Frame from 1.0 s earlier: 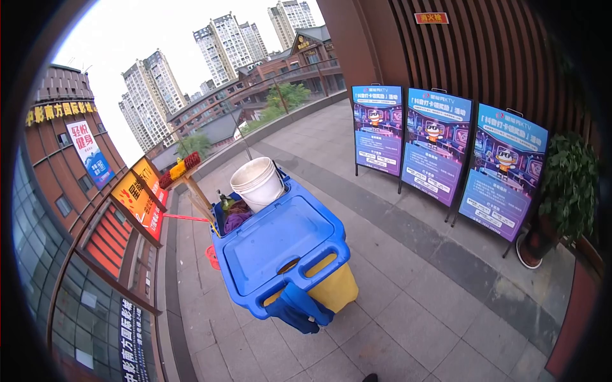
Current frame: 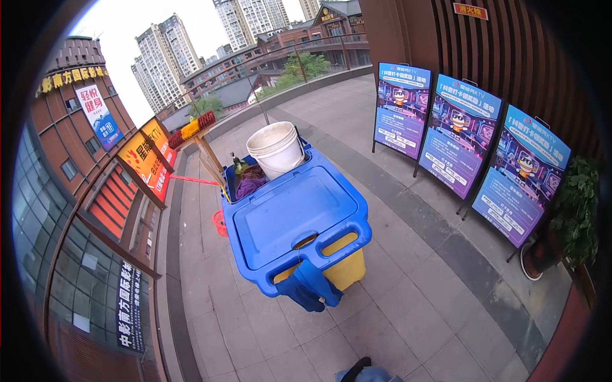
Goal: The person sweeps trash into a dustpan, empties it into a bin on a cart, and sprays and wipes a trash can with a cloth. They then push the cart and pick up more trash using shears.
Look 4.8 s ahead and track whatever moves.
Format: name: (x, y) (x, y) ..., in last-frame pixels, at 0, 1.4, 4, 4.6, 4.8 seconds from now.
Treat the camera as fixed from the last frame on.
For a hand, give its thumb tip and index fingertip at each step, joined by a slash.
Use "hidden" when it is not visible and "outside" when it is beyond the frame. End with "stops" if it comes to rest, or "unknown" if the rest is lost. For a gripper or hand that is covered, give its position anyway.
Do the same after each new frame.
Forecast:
blue cleaning cart with yellow bag: (292, 212) (260, 167) (330, 71) (356, 65) (361, 65)
left hand: outside (240, 233)/(236, 220) (310, 81)/(311, 80) (339, 71)/(340, 69) (346, 70)/(346, 68)
right hand: outside (275, 205)/(276, 205) (320, 82)/(322, 81) (348, 71)/(349, 70) (354, 70)/(355, 69)

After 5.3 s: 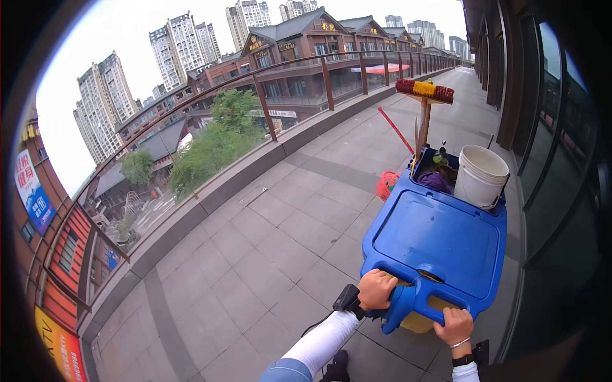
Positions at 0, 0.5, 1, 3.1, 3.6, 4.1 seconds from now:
blue cleaning cart with yellow bag: (438, 231) (463, 188) (469, 162) (418, 115) stops
long metal shears with red handles: hidden (405, 175) (405, 175) hidden hidden (394, 136)
left hand: (390, 289)/(393, 278) (438, 210)/(439, 203) (454, 170)/(455, 168) unknown
right hand: (439, 315)/(447, 314) (477, 226)/(482, 221) (486, 185)/(488, 181) unknown

